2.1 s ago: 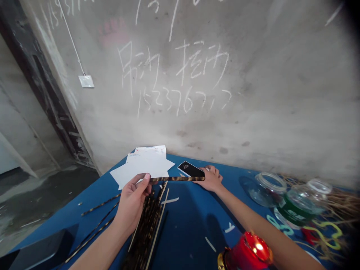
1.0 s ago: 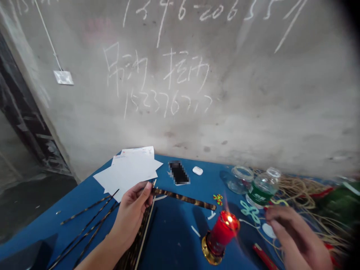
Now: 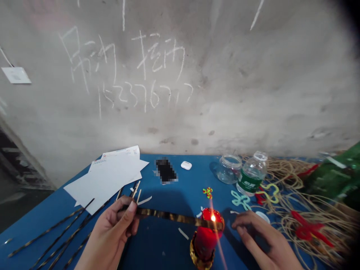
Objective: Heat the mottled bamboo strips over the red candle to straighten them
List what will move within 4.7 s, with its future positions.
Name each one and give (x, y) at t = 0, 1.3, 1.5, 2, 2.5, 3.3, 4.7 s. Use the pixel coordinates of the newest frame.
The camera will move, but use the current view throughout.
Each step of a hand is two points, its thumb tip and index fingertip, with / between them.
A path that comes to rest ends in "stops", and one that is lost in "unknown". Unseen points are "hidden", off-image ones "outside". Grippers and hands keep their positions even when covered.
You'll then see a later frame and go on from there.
mottled bamboo strip: (173, 217) (175, 213) (174, 213) (174, 213) (173, 213) (174, 212) (183, 218)
left hand: (139, 203)/(137, 205) (138, 200)/(132, 215) (138, 200)/(132, 216) (138, 201)/(133, 213) (141, 200)/(136, 208) (144, 204)/(139, 200) (148, 209)/(145, 209)

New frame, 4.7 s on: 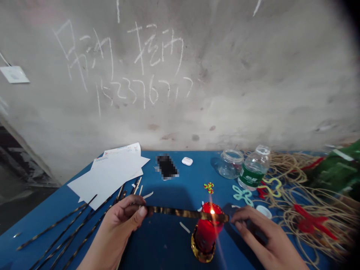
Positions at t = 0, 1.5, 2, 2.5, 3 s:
mottled bamboo strip: (183, 213) (176, 201) (180, 209) (179, 213) (175, 204)
left hand: (148, 204)/(146, 204) (140, 200)/(137, 213) (143, 202)/(138, 219) (140, 201)/(140, 207) (138, 199)/(138, 197)
right hand: (236, 223)/(233, 225) (234, 226)/(230, 227) (233, 226)/(230, 228) (234, 227)/(230, 229) (229, 223)/(229, 219)

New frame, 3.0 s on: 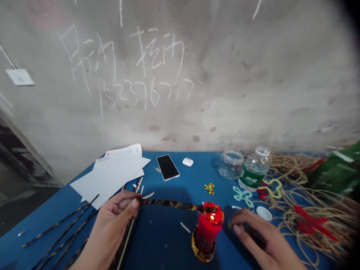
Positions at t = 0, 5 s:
left hand: (140, 198)/(140, 196) outside/(87, 265)

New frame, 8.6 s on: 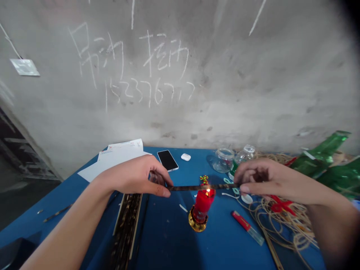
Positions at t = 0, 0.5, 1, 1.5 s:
right hand: (240, 190)/(237, 188) (234, 189)/(235, 189) (232, 189)/(230, 188) (232, 190)/(232, 190)

